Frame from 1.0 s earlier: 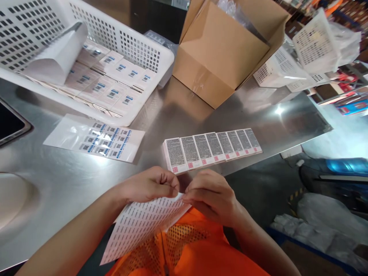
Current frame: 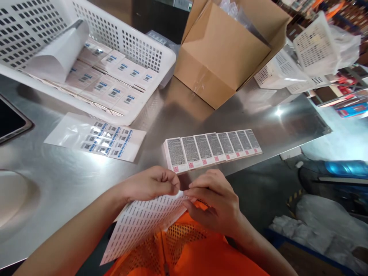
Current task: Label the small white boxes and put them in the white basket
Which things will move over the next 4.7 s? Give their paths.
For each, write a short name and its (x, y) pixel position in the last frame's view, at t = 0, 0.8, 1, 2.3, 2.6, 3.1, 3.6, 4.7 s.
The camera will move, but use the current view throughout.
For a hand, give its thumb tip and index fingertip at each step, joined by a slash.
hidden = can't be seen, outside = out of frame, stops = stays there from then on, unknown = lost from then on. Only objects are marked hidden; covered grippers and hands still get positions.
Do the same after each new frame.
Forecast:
white label sheet with rows of small text: (142, 222) (142, 224) (143, 224) (144, 220) (145, 220) (148, 220) (148, 220) (148, 216)
left hand: (178, 192)/(174, 195) (179, 191)/(174, 195) (179, 193)/(176, 196) (177, 188)/(176, 195) (178, 186)/(176, 193) (178, 183)/(175, 190) (176, 183)/(174, 190) (179, 186)/(176, 189)
right hand: (190, 196)/(188, 196) (193, 200)/(188, 204) (193, 198)/(192, 204) (188, 196)/(185, 196) (188, 191)/(188, 196) (189, 184)/(188, 191) (184, 193)/(186, 192) (191, 189)/(184, 191)

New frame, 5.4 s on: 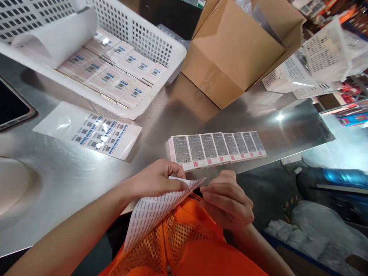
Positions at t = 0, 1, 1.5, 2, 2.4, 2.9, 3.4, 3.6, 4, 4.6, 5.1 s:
white label sheet with rows of small text: (154, 209) (151, 212) (150, 212) (151, 212) (150, 212) (152, 212) (153, 210) (152, 210) (152, 212) (161, 215) (154, 221)
left hand: (189, 186)/(179, 188) (184, 183)/(179, 185) (183, 185)/(177, 185) (186, 185)/(176, 185) (189, 184)/(178, 186) (193, 183)/(180, 188) (194, 183)/(180, 188) (193, 184)/(180, 189) (191, 180)/(178, 185) (192, 192)/(196, 169) (195, 194)/(190, 196)
right hand: (204, 197)/(202, 197) (193, 191)/(192, 197) (192, 186)/(190, 194) (193, 186)/(191, 189) (191, 191)/(190, 190) (196, 192)/(193, 190) (197, 187)/(197, 182) (194, 185)/(194, 182) (193, 181)/(192, 184) (216, 170)/(212, 164) (194, 182)/(213, 185)

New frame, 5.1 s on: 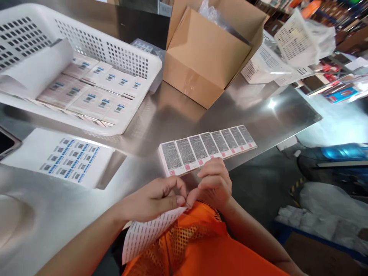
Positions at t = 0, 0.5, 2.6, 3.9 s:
white label sheet with rows of small text: (148, 232) (148, 233) outside outside
left hand: (186, 198)/(183, 200) (185, 193)/(180, 200) outside outside
right hand: (184, 187)/(202, 186) (190, 184)/(193, 184) unknown

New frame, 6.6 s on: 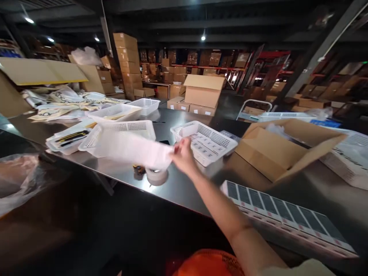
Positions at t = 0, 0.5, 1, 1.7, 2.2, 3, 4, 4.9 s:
white label sheet with rows of small text: hidden hidden hidden (238, 219) (233, 217) (206, 210) hidden (253, 222)
glossy sheet of blue QR stickers: (133, 150) (213, 143) (222, 150) stops
row of small white boxes: (282, 215) (282, 215) (282, 215) (261, 213) stops
right hand: (169, 155)/(176, 143) (224, 133)/(225, 132) (362, 215)/outside (309, 244)/(318, 216) (307, 241)/(323, 213) (275, 203)/(272, 201) (254, 204)/(258, 212) (263, 228)/(259, 216)

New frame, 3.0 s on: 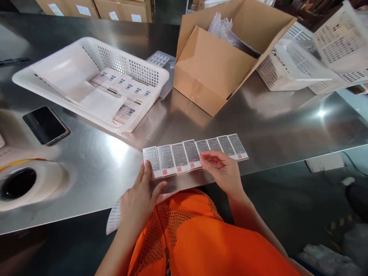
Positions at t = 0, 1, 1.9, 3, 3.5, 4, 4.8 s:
white label sheet with rows of small text: (115, 217) hidden (172, 204) (186, 196) (167, 219) (166, 223) (166, 225)
right hand: (201, 161)/(200, 155) (184, 162)/(187, 170) (182, 206)/(182, 188) (196, 190)/(196, 185) (193, 194)/(193, 197) (192, 197)/(193, 200) (197, 199)/(190, 207)

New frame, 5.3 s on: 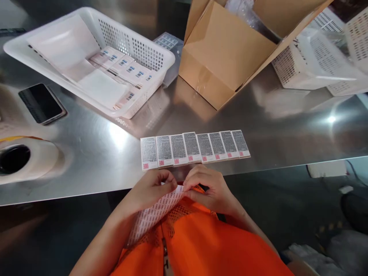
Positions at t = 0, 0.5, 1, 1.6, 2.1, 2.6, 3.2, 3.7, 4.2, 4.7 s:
white label sheet with rows of small text: (154, 214) (154, 213) (156, 213) (151, 212) (183, 196) (163, 222) (164, 224) (164, 224) (163, 222) (161, 220)
left hand: (176, 183)/(172, 190) (172, 188)/(167, 195) (173, 188)/(167, 195) (175, 182)/(170, 191) (183, 192)/(182, 197) (192, 195)/(186, 200) (192, 198)/(187, 200) (191, 199)/(188, 202) (188, 189)/(181, 195) (186, 188)/(179, 195)
right hand: (185, 189)/(185, 191) (195, 151)/(200, 161) (196, 151)/(199, 159) (193, 181)/(190, 167) (189, 195)/(190, 196) (194, 196)/(195, 197) (194, 196)/(196, 198) (197, 199)/(194, 203) (217, 164)/(216, 166) (210, 152)/(213, 161)

